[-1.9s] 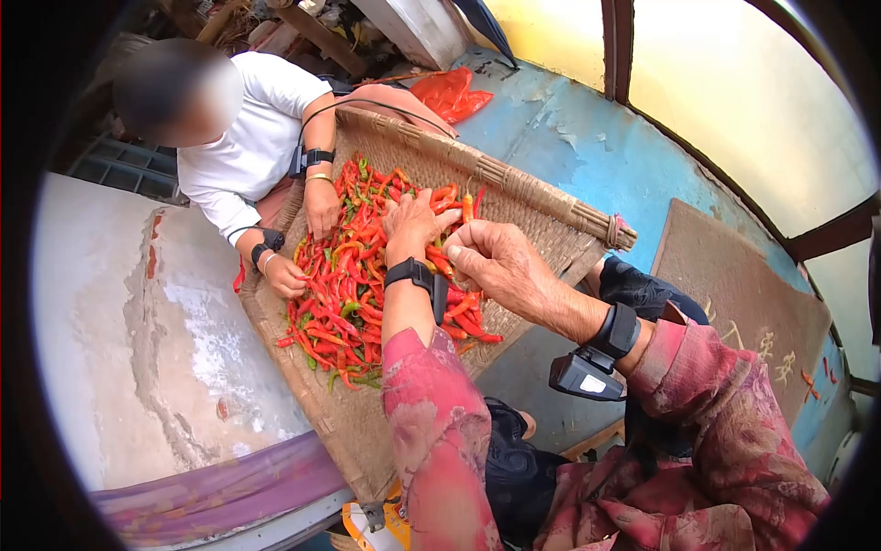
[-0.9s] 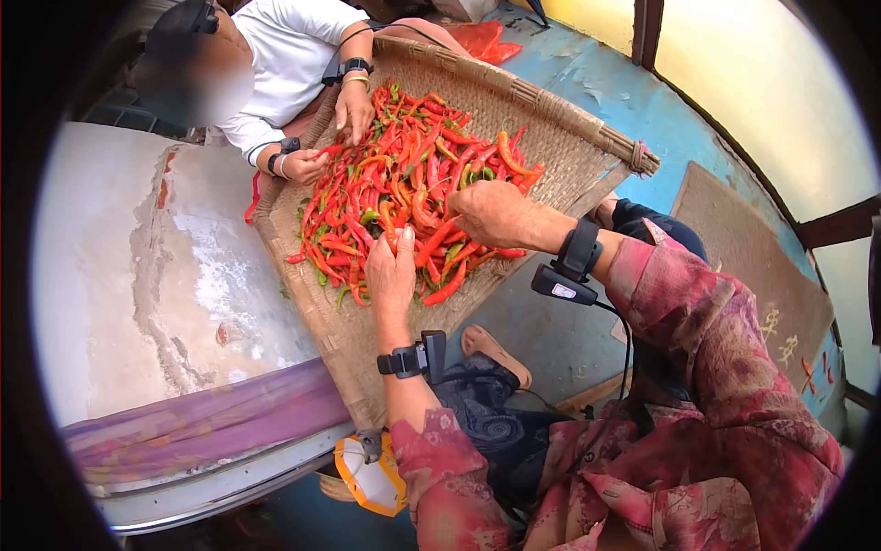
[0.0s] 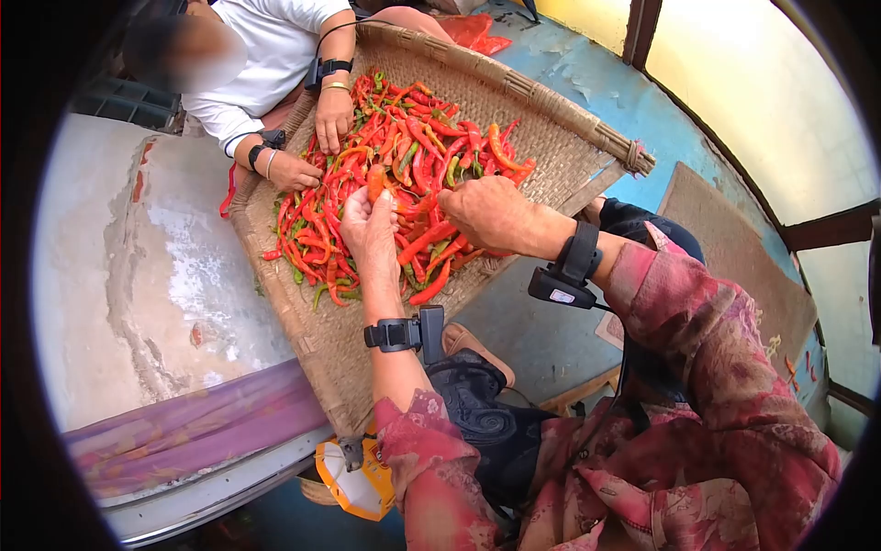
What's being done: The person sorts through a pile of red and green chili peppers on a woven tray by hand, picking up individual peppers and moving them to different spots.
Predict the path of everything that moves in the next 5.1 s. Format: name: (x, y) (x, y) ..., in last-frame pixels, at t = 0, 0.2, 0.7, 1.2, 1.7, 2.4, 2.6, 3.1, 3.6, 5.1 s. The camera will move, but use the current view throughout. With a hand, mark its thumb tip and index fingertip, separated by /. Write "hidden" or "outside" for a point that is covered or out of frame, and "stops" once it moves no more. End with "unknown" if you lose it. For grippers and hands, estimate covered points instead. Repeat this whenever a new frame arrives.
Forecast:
short orange-red chili pepper: (376, 183) (320, 205) hidden hidden hidden hidden hidden hidden hidden hidden
left hand: (385, 191)/(376, 185) (336, 207)/(332, 203) (425, 244)/(414, 239) (424, 250)/(411, 242) (416, 262)/(403, 272) (402, 228)/(393, 218) (425, 229)/(419, 222) (340, 205)/(339, 204) (431, 256)/(418, 264) (412, 253)/(414, 231)
right hand: (456, 216)/(460, 207) (466, 218)/(468, 211) (460, 230)/(462, 221) (473, 222)/(477, 214) (464, 230)/(465, 222) (462, 237)/(459, 224) (465, 239)/(462, 225) (470, 234)/(472, 227) (428, 207)/(443, 199) (416, 205)/(434, 205)

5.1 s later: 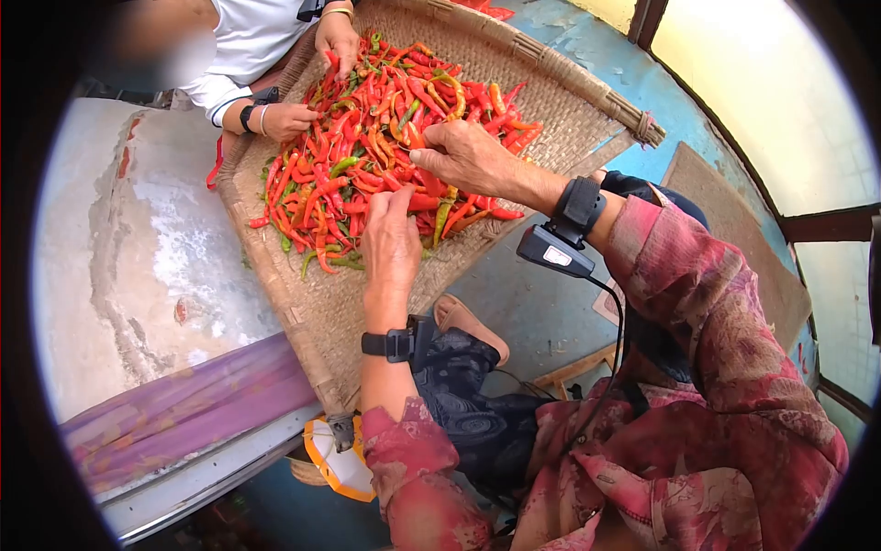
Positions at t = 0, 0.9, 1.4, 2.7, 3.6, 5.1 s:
yellow-green chili pepper: (443, 216) (443, 216) (443, 216) (443, 216) (443, 216) (427, 166)
left hand: (409, 214)/(413, 190) (428, 181)/(419, 180) (344, 188)/(331, 185) (313, 197)/(283, 186) (377, 214)/(365, 215) (424, 208)/(422, 206)
right hand: (417, 160)/(435, 162) (417, 153)/(435, 166) (423, 166)/(426, 167) (429, 160)/(432, 159) (424, 168)/(429, 167) (513, 121)/(518, 112)

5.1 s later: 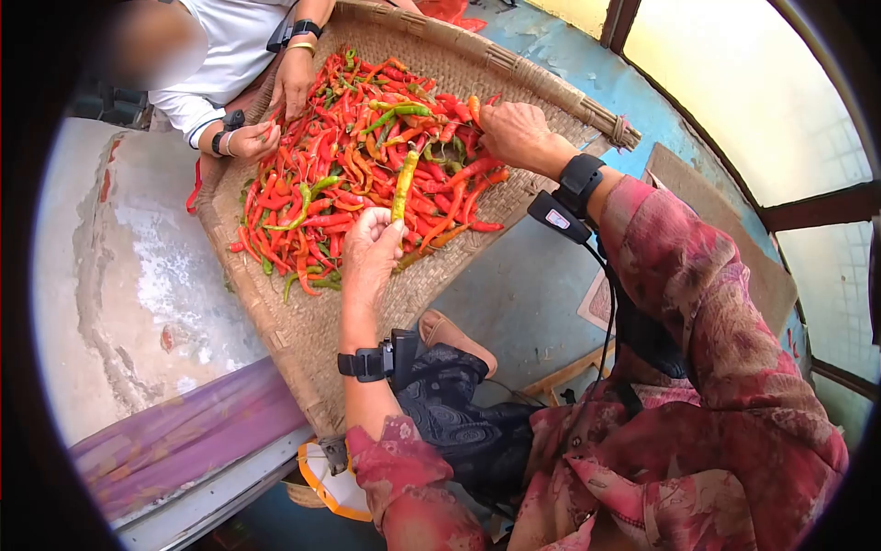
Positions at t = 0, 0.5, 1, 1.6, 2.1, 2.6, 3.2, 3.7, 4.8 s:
yellow-green chili pepper: (405, 183) (377, 182) (317, 160) stops
curved orange chili pepper: (475, 110) (424, 129) (394, 182) (291, 212) hidden hidden hidden hidden hidden
left hand: (404, 226)/(401, 224) (348, 206)/(345, 182) (398, 191)/(405, 198) (276, 219)/(286, 219) (425, 200)/(408, 207) (293, 209)/(290, 206) (317, 196)/(311, 195) (452, 215)/(441, 211) (317, 213)/(305, 205)
right hand: (489, 133)/(493, 124) (431, 151)/(445, 148) (416, 216)/(424, 204) (489, 176)/(486, 168) (453, 160)/(466, 152) (431, 153)/(444, 153) (456, 172)/(459, 166) (492, 183)/(491, 182) (425, 198)/(424, 193)

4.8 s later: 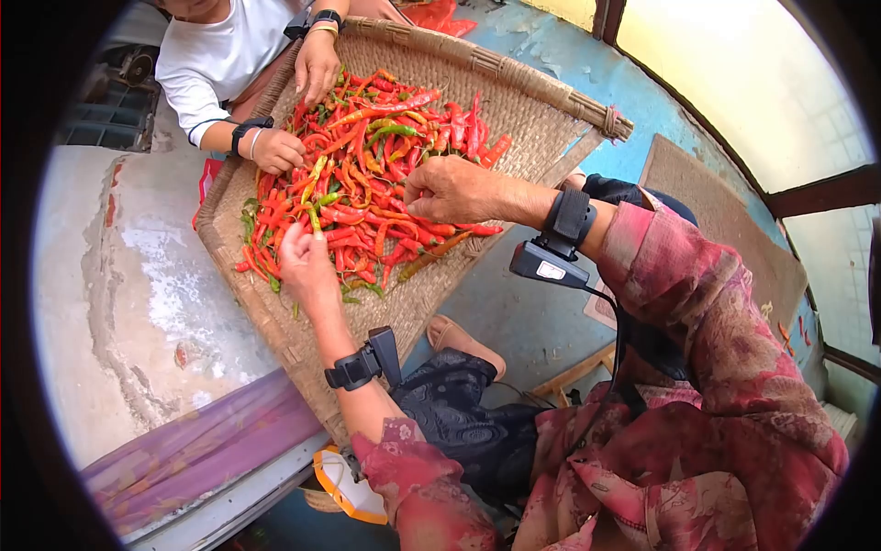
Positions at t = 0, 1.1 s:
left hand: (312, 229)/(301, 222) (418, 242)/(422, 226)

